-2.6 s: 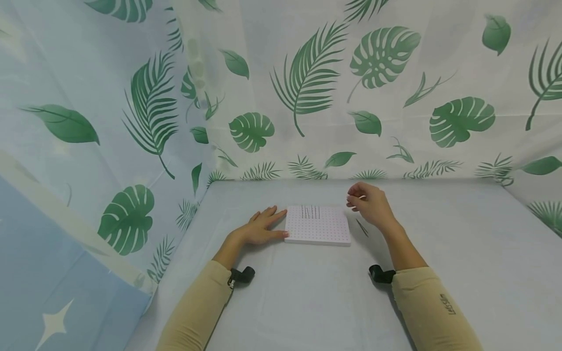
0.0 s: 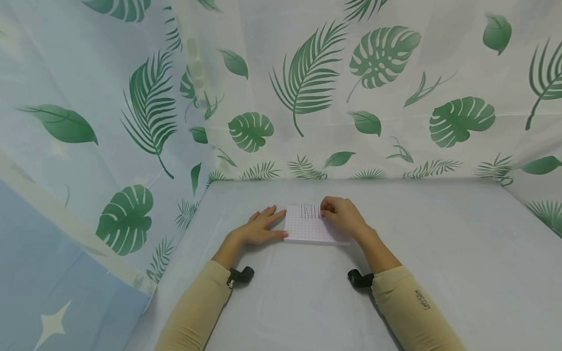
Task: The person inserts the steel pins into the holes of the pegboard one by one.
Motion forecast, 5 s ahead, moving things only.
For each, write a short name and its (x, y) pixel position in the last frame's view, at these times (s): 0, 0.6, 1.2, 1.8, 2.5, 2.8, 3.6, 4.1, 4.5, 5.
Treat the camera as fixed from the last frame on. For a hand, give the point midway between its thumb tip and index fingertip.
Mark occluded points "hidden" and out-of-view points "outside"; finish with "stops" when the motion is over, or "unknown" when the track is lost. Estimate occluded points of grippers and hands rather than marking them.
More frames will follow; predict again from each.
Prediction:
right hand: (331, 212) (332, 213) (337, 208) (352, 202) (364, 203) (368, 206) (370, 216) (370, 220) (372, 220) (375, 221)

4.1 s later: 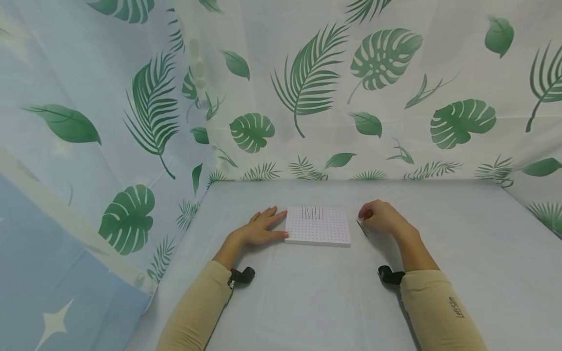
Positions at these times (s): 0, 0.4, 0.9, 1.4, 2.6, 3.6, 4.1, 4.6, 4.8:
thin steel pin: (361, 222) (362, 222) (364, 222) (365, 220) (357, 210) (336, 210) (330, 212) stops
right hand: (370, 221) (372, 222) (375, 222) (376, 221) (366, 208) (345, 205) (340, 208) (336, 210) (335, 210)

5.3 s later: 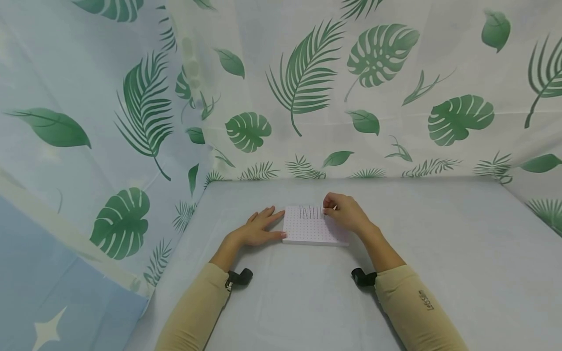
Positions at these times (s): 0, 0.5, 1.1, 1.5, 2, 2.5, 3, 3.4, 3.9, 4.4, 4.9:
right hand: (333, 210) (333, 211) (333, 213) (338, 210) (356, 203) (362, 205) (366, 211) (368, 221) (369, 225) (371, 224) (373, 221)

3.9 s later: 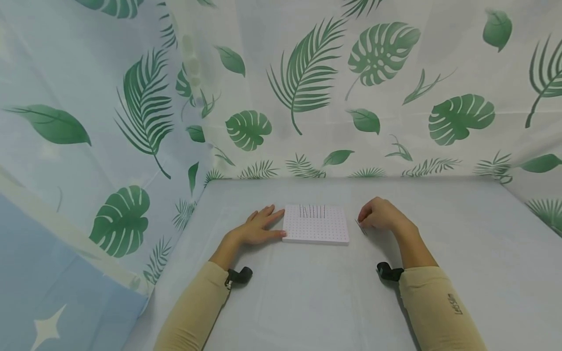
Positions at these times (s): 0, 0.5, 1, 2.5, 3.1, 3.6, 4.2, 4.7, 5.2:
thin steel pin: (360, 223) (361, 222) (362, 219) (352, 199) (345, 199) (341, 201) (331, 211) stops
right hand: (369, 224) (371, 223) (373, 220) (361, 197) (354, 197) (350, 198) (341, 206) (338, 209) (337, 211)

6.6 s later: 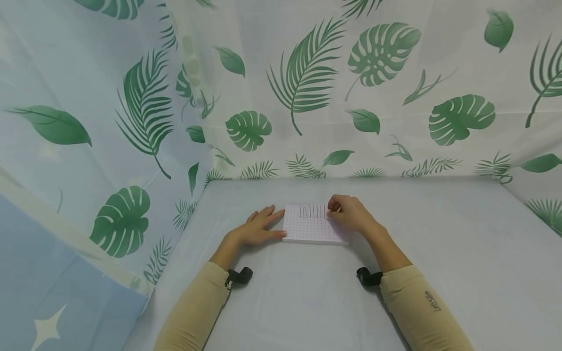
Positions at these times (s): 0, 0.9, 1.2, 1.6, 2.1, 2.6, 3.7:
thin steel pin: (361, 228) (361, 228) (358, 224) (357, 220) (356, 218) (354, 209) (332, 211)
right hand: (338, 211) (359, 211) (365, 222) (369, 220) (368, 221) (366, 209) (343, 208)

